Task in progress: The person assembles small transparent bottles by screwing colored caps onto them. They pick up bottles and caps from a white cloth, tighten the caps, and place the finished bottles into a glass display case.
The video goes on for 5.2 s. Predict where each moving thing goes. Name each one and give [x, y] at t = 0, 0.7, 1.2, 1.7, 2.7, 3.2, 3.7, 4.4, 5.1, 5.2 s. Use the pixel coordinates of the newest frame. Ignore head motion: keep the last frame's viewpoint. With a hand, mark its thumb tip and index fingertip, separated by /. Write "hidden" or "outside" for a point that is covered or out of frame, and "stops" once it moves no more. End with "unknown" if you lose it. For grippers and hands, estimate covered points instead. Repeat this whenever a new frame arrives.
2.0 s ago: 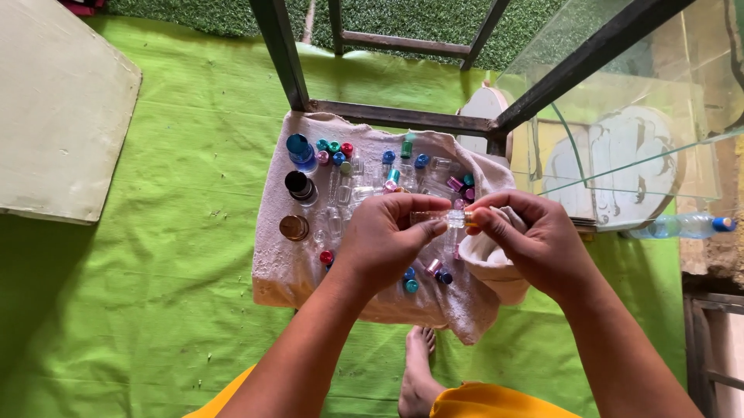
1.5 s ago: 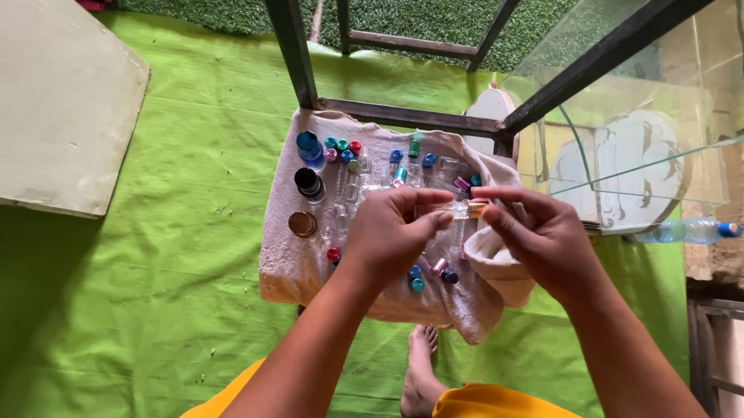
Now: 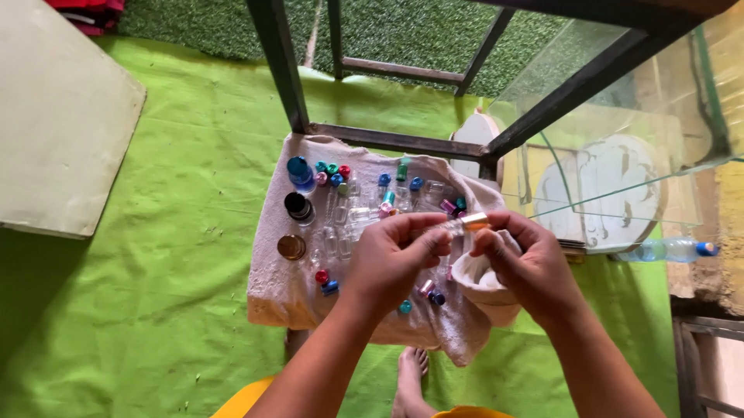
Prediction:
small clear bottle with gold cap: [462, 225] [690, 214] outside outside outside hidden hidden hidden outside outside
small clear uncapped bottle: hidden hidden hidden hidden hidden hidden hidden [372, 211] [399, 228] [412, 234]
white cloth: [482, 273] [505, 286] [508, 279] [521, 271] [523, 277] [523, 259] [519, 268] [511, 245] [511, 232] [513, 229]
left hand: [445, 230]/[446, 220] [497, 284]/[494, 275] [506, 295]/[483, 275] [514, 280]/[497, 283] [545, 282]/[525, 297] [558, 281]/[531, 304] [550, 293]/[525, 285] [375, 240]/[381, 223] [395, 246]/[393, 235] [414, 241]/[415, 242]
right hand: [476, 229]/[474, 226] [609, 208]/[587, 219] outside outside outside outside unknown

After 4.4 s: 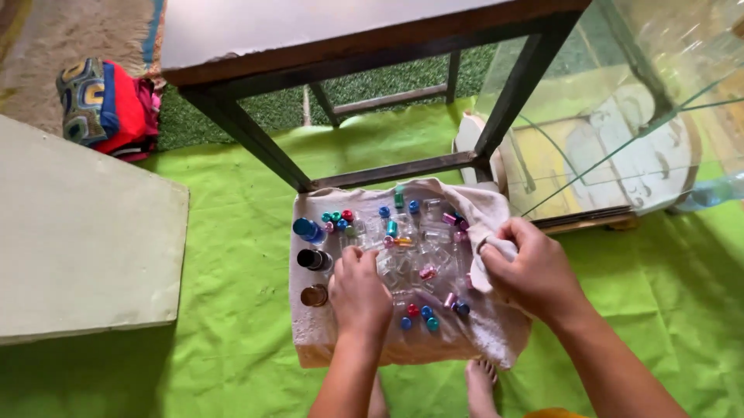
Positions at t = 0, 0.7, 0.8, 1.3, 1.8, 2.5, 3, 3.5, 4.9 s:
small clear uncapped bottle: [363, 253] [387, 263] [397, 266] [413, 271] [428, 271] [393, 256] [396, 273] [384, 275] [405, 282]
white cloth: [486, 250] [477, 240] [475, 239] [476, 258] [465, 295] [450, 270] [442, 256] [453, 273] [439, 271]
left hand: [372, 278]/[375, 261] [386, 281]/[384, 270] [399, 272]/[403, 271] [417, 259]/[418, 299] [430, 281]/[418, 285] [392, 247]/[388, 240] [391, 251]/[404, 242] [385, 258]/[392, 253] [381, 239]/[423, 267]
right hand: [475, 255]/[487, 248] [448, 256]/[424, 241] [434, 259]/[411, 241] [418, 261]/[432, 281] [437, 262]/[438, 287] [425, 265]/[403, 241] [401, 273]/[392, 269] [382, 294]/[374, 292] [416, 264]/[411, 259]

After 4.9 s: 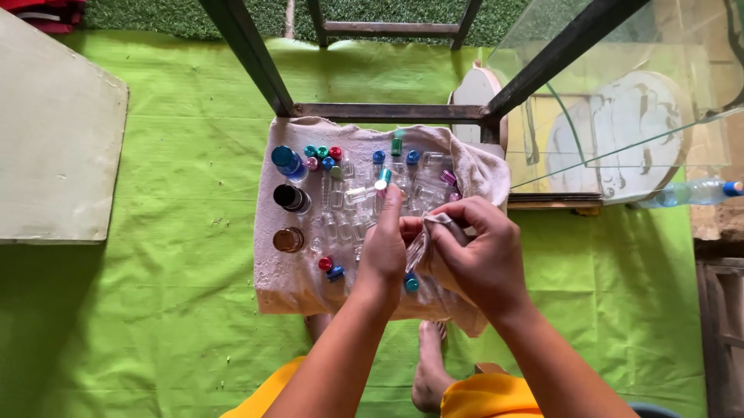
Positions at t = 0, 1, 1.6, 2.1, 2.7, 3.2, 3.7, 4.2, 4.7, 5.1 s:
small clear uncapped bottle: [414, 242] [401, 226] [392, 242] [415, 244] [417, 219] [424, 217] [417, 182] [420, 215] [397, 204] [417, 219]
white cloth: [459, 238] [456, 234] [467, 221] [462, 229] [477, 227] [470, 243] [515, 234] [472, 238] [490, 218] [469, 249]
left hand: [398, 189]/[435, 228] [393, 197]/[400, 201] [396, 201]/[413, 189] [416, 212]/[443, 190] [426, 197]/[418, 174] [422, 200]/[416, 213] [392, 183]/[408, 182] [396, 200]/[413, 208] [416, 202]/[411, 208] [410, 199]/[428, 235]
right hand: [434, 225]/[430, 218] [422, 232]/[421, 224] [399, 241]/[395, 234] [427, 213]/[427, 207] [412, 234]/[406, 228] [432, 225]/[427, 207] [583, 160]/[578, 152] [464, 211]/[458, 206] [507, 173]/[515, 164] [441, 215]/[427, 204]

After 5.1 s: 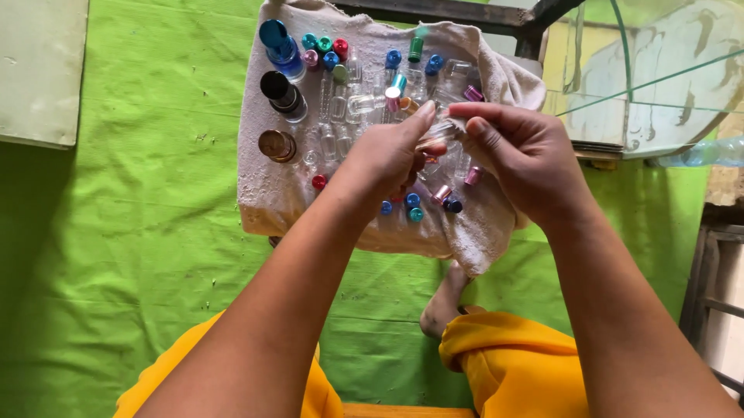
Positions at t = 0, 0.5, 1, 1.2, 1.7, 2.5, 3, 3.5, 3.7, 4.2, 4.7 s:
small clear uncapped bottle: [437, 134] [459, 141] [457, 141] [456, 140] [456, 124] [465, 142] [483, 128] [475, 134] [458, 117] [472, 135] [439, 131]
white cloth: [494, 174] [492, 184] [488, 192] [490, 199] [485, 187] [492, 183] [498, 162] [507, 156] [504, 149] [507, 155] [507, 157]
left hand: [433, 106]/[445, 156] [463, 128]/[446, 154] [456, 142]/[443, 136] [461, 151]/[451, 122] [457, 118]/[454, 131] [455, 103]/[450, 162] [480, 125]/[463, 145] [464, 123]/[454, 161] [440, 105]/[438, 149] [456, 116]/[465, 141] [430, 103]/[438, 128]
right hand: [467, 129]/[451, 117] [472, 120]/[469, 167] [475, 118]/[474, 171] [473, 118]/[477, 165] [484, 114]/[481, 151] [498, 118]/[496, 163] [514, 107]/[506, 155] [525, 108]/[478, 110] [521, 109]/[508, 81] [514, 106]/[468, 106] [467, 147]/[471, 126]

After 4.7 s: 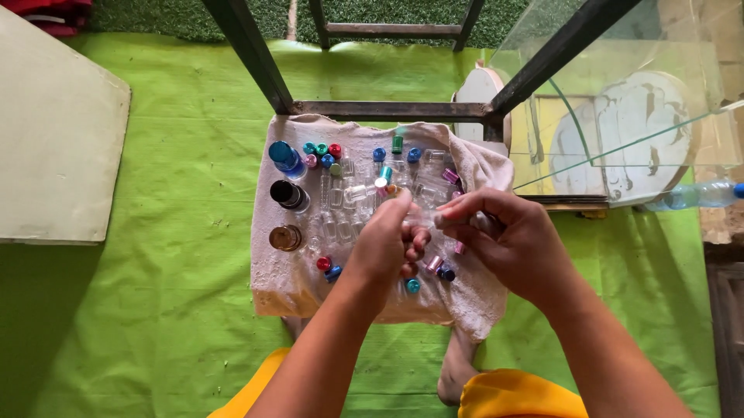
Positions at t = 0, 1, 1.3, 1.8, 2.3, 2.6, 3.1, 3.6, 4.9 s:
small clear uncapped bottle: [421, 217] [454, 222] [462, 222] [459, 218] [447, 219] [439, 218] [414, 204] [401, 207] [436, 222]
white cloth: [479, 238] [479, 228] [483, 226] [483, 223] [487, 211] [503, 216] [514, 219] [523, 208] [474, 224]
left hand: [410, 196]/[421, 214] [426, 196]/[450, 246] [456, 228]/[449, 219] [449, 206]/[433, 203] [426, 207]/[436, 213] [421, 209]/[428, 220] [401, 197]/[410, 202] [419, 207]/[412, 202] [435, 209]/[440, 214]
right hand: [445, 231]/[445, 214] [486, 195]/[462, 180] [495, 196]/[463, 188] [499, 196]/[470, 182] [496, 209]/[491, 160] [536, 185]/[545, 169] [585, 173]/[592, 159] [638, 154]/[648, 151] [453, 213]/[448, 206]

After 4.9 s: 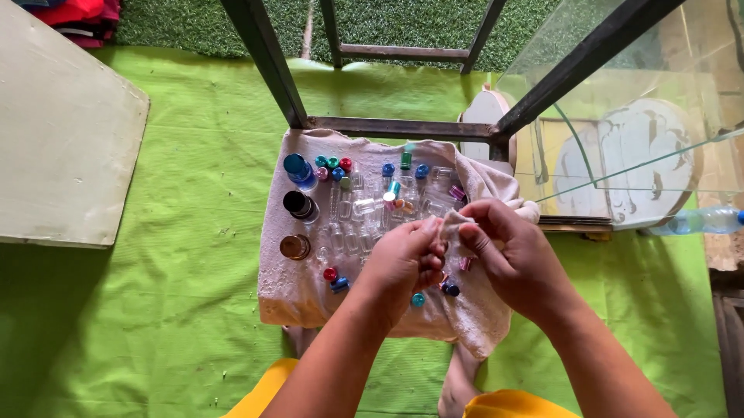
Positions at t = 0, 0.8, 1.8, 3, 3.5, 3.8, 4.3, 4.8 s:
small clear uncapped bottle: [442, 236] [459, 227] [451, 258] [450, 238] [350, 196] [339, 197] hidden hidden
white cloth: [479, 238] [479, 236] [482, 237] [484, 248] [504, 232] [508, 232] stops
left hand: [440, 223]/[446, 228] [452, 215]/[455, 246] [436, 219]/[460, 225] [457, 249]/[455, 228] [357, 184]/[353, 192] [334, 165]/[338, 203] [351, 130]/[361, 137] [339, 174]/[341, 177]
right hand: [459, 227]/[454, 220] [484, 214]/[483, 240] [453, 245]/[447, 232] [459, 240]/[455, 228] [519, 197]/[512, 201] [588, 167]/[605, 177] [558, 169]/[567, 174] [548, 169]/[557, 175]

